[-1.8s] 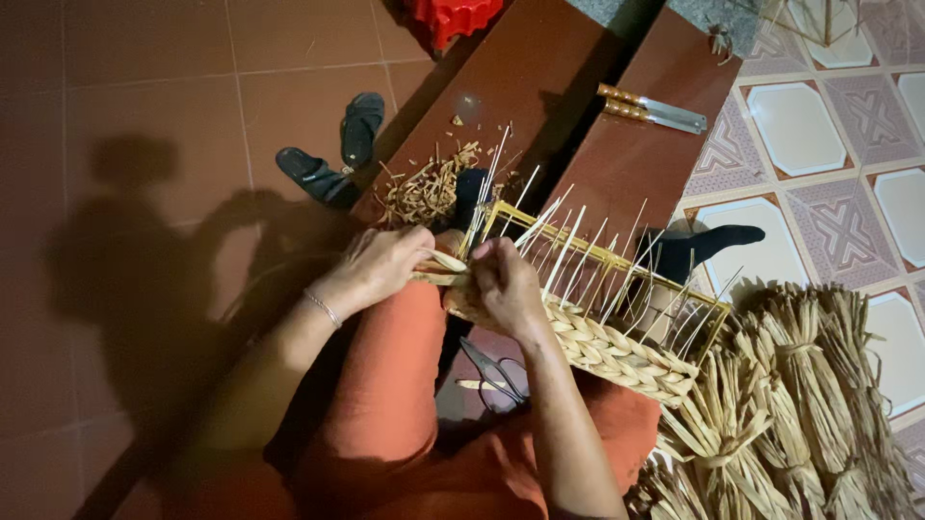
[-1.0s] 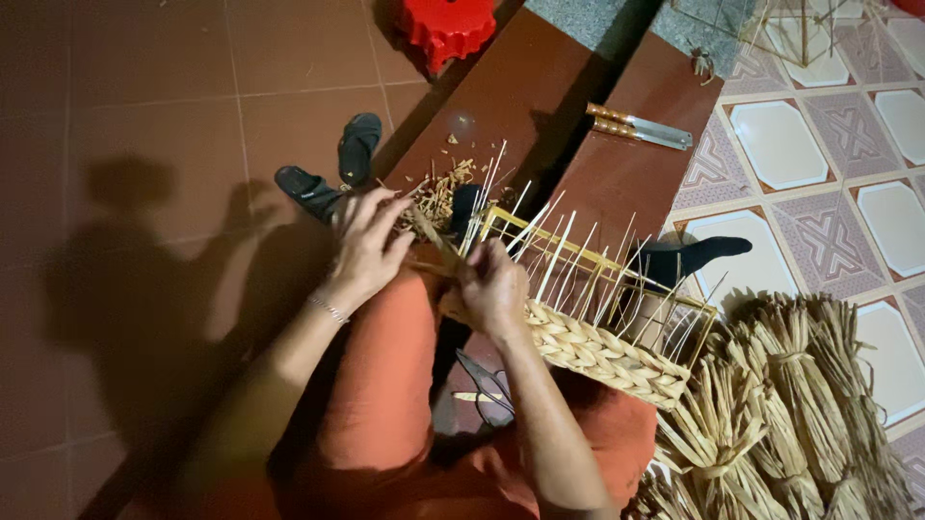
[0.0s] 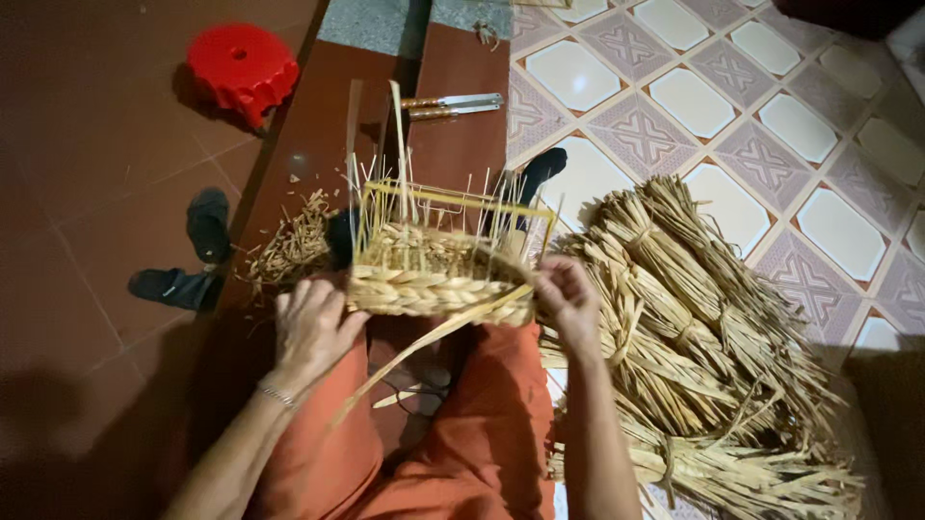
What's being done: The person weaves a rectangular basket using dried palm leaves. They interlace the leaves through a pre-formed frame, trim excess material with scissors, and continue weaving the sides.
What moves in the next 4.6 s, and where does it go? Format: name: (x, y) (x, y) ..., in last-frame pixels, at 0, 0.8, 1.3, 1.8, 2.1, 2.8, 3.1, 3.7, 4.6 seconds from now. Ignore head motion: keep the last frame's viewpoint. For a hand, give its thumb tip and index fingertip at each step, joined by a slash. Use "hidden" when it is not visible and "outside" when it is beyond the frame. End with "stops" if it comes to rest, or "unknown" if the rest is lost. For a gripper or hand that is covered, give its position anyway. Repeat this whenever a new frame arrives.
woven rectangular basket on yellow frame: (445, 263) (444, 262) (427, 257) (424, 257) (420, 256) (426, 256) (404, 251) (383, 246) (425, 260)
left hand: (368, 317)/(345, 311) (475, 297)/(479, 297) (477, 279)/(483, 280) (449, 295)/(441, 266) (429, 284)/(428, 269) (439, 278)/(424, 281) (416, 275)/(403, 272) (381, 271)/(372, 266) (387, 333)/(406, 324)
right hand: (541, 276)/(545, 265) (519, 299)/(522, 284) (502, 293)/(507, 284) (494, 292)/(487, 284) (482, 284)/(490, 281) (500, 264)/(507, 265) (498, 282)/(515, 263) (570, 423)/(575, 414) (482, 369)/(473, 362)

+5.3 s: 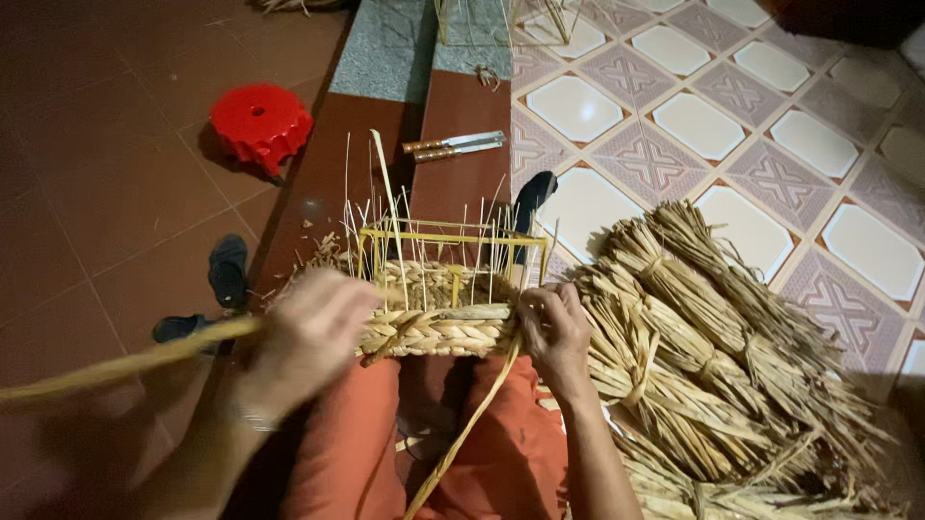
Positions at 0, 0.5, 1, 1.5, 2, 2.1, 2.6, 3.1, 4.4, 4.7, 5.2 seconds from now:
woven rectangular basket on yellow frame: (445, 296) (444, 292) (439, 298) (436, 297) (437, 291) (437, 292) (445, 300) (448, 299) (471, 276) (474, 287) (460, 296)
long dried palm leaf strip: (202, 339) (370, 331) (371, 335) (347, 350) (343, 370) (337, 382) (420, 389) (422, 386) hidden hidden hidden
left hand: (376, 301)/(381, 299) (504, 323)/(503, 317) (506, 325)/(506, 324) (461, 319)/(469, 306) (478, 308)/(473, 314) (476, 320)/(474, 331) (416, 314)/(420, 307) (404, 332)/(403, 327) (501, 287)/(499, 280) (485, 316)/(495, 327) (447, 333)/(450, 299)
right hand: (521, 304)/(527, 295) (526, 334)/(536, 330) (521, 322)/(526, 316) (503, 324)/(496, 299) (513, 321)/(510, 310) (509, 316)/(509, 309) (490, 314)/(507, 326) (493, 299)/(507, 311) (524, 301)/(523, 295) (510, 295)/(514, 288) (486, 316)/(492, 309)

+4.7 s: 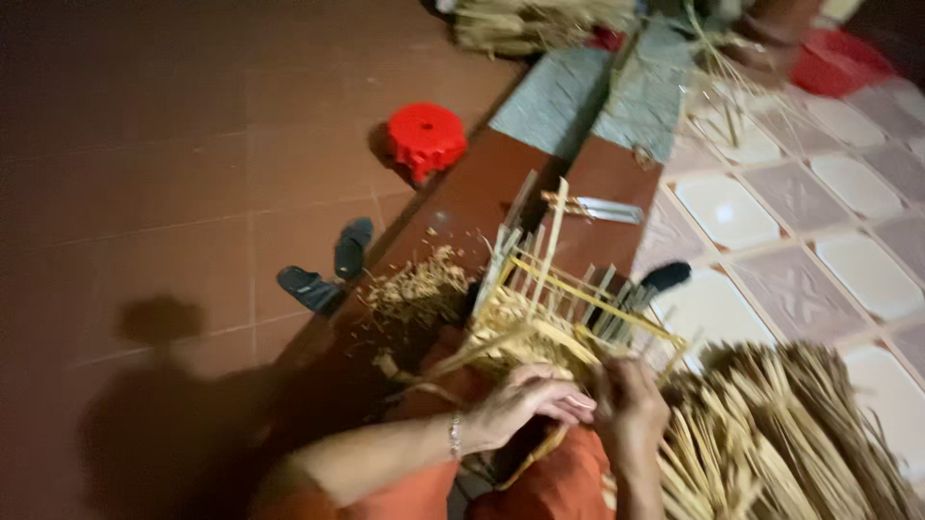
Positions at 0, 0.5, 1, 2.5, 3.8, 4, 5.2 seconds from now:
woven rectangular basket on yellow frame: (567, 347) (550, 351) (547, 348) (549, 364) (516, 350) (520, 351) (532, 357)
black metal scissors: hidden hidden hidden hidden (659, 415) (655, 401) (656, 387)
left hand: (569, 380)/(575, 395) (526, 381)/(542, 350) (545, 393)/(541, 387) (466, 351)/(439, 339) (658, 297)/(652, 295) (657, 298)/(650, 293) (669, 307)/(659, 304)
right hand: (598, 370)/(605, 364) (570, 381)/(579, 376) (572, 378)/(580, 380) (453, 471)/(468, 435) (625, 435)/(669, 395) (621, 413)/(669, 370) (638, 395)/(667, 360)

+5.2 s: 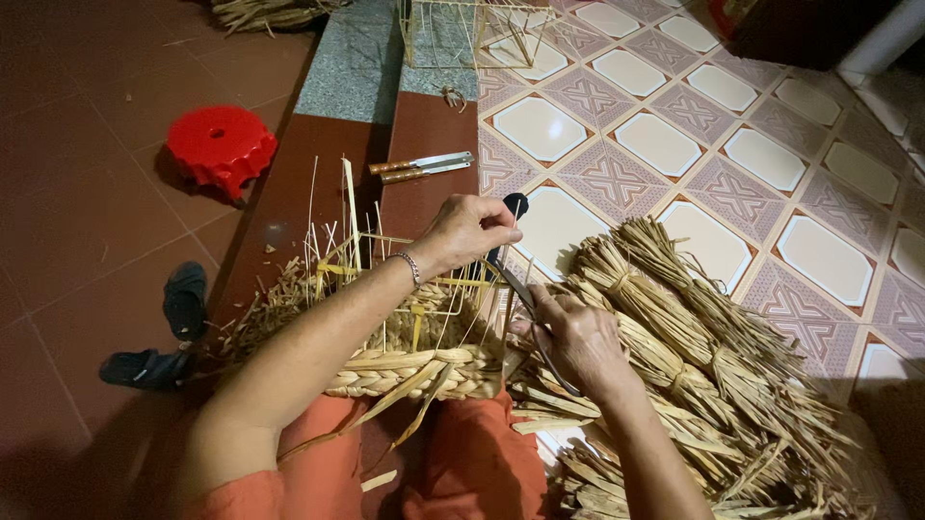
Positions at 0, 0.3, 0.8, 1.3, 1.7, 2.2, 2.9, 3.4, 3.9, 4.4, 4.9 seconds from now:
woven rectangular basket on yellow frame: (419, 332) (423, 330) (426, 333) (434, 336) (434, 323) (444, 324) (442, 324) (451, 324) (455, 324) (410, 296) (383, 368)
black metal scissors: (532, 311) (559, 305) (519, 344) (506, 331) (539, 328) (509, 283) (484, 275) (514, 268) (476, 258) (549, 230) (543, 270)
bunch of trimmed stake ends: hidden hidden hidden hidden (401, 187) hidden hidden (336, 197) (267, 306) (236, 307) hidden
left hand: (518, 236)/(510, 236) (514, 222)/(500, 223) (520, 205)/(509, 202) (529, 206)/(517, 204) (409, 163)/(398, 181) (413, 202)/(390, 221) (456, 207)/(446, 204) (345, 179)/(346, 199) (279, 280)/(277, 298) (256, 282)/(253, 295) (257, 340)/(273, 332)
right hand: (519, 324)/(532, 283) (541, 326)/(554, 287) (503, 385)/(521, 319) (491, 352)/(505, 310) (526, 364)/(539, 300) (504, 305)/(508, 261) (469, 294)/(479, 259) (513, 285)/(513, 255) (491, 276)/(480, 244) (532, 248)/(541, 224) (486, 288)/(492, 267)

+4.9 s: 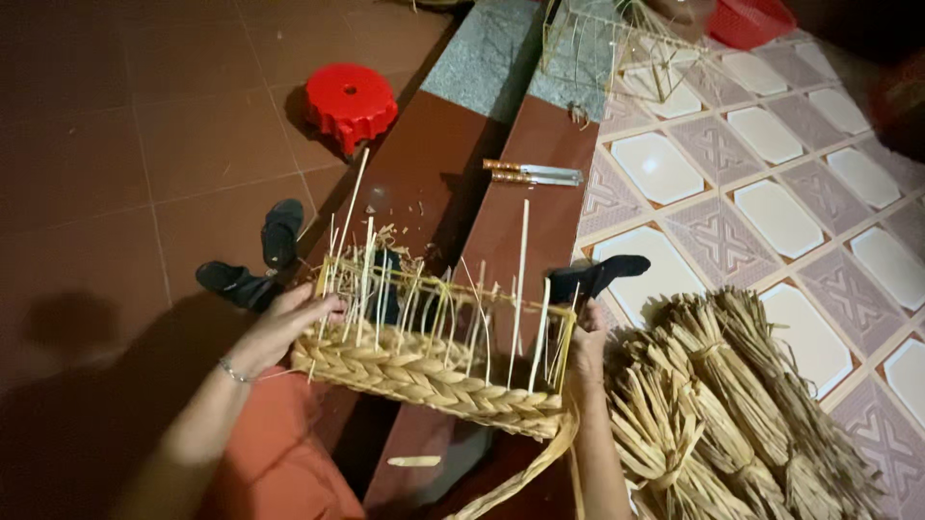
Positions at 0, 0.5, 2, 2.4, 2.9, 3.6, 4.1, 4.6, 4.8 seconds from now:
woven rectangular basket on yellow frame: (438, 354) (437, 367) (467, 358) (481, 347) (483, 365) (501, 356) stops
black metal scissors: (620, 310) (602, 341) (590, 380) (476, 363) (482, 333) (466, 402) (443, 406) (443, 402) (437, 408)
left hand: (340, 293)/(350, 288) (344, 340)/(342, 318) (392, 337)/(368, 292) (412, 323)/(403, 317) (423, 319)/(418, 319) (431, 308)/(427, 307) (429, 306)/(425, 308) (429, 295)/(422, 299) (425, 300)/(418, 298)
right hand: (558, 310)/(569, 290) (584, 350)/(600, 325) (572, 409)/(588, 365) (461, 389)/(480, 342) (459, 353)/(483, 311) (486, 425)/(467, 385) (451, 436)/(445, 393) (446, 435)/(445, 394) (443, 431)/(441, 391)

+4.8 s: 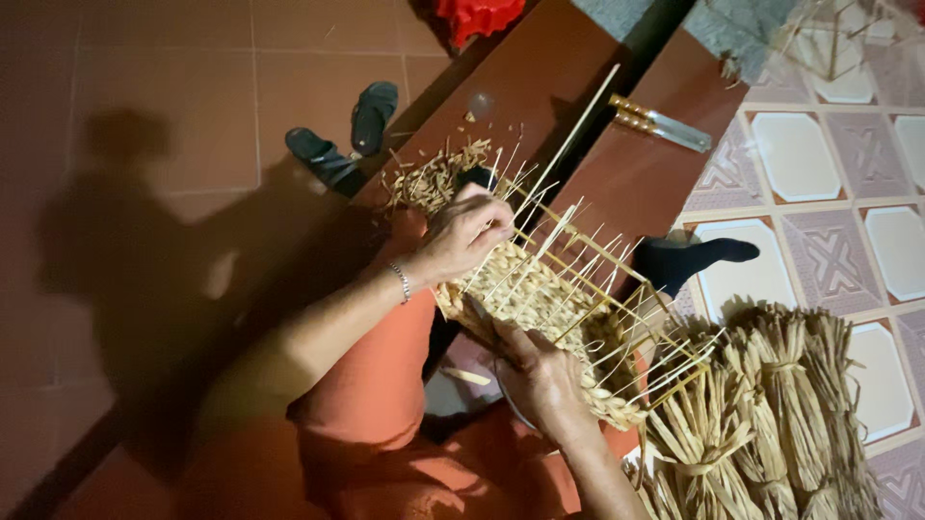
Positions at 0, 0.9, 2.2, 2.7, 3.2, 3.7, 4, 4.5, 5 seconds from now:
woven rectangular basket on yellow frame: (561, 306) (553, 303) (522, 296) (505, 296) (488, 284) (450, 255) (452, 241) (551, 222) (556, 253)
black metal scissors: (491, 335) (547, 269) (583, 361) (670, 493) outside outside outside outside hidden
left hand: (508, 231)/(502, 227) (557, 192)/(548, 191) (484, 378)/(494, 379) (494, 371)/(505, 363) (501, 313)/(510, 301) (536, 384)/(530, 368) (536, 344)/(513, 341) (527, 190)/(515, 202) (474, 210)/(474, 219)
right hand: (491, 357)/(499, 321) (523, 283)/(560, 248) (540, 374)/(562, 356) (643, 480)/(657, 479) outside outside outside outside (621, 396)/(644, 371)

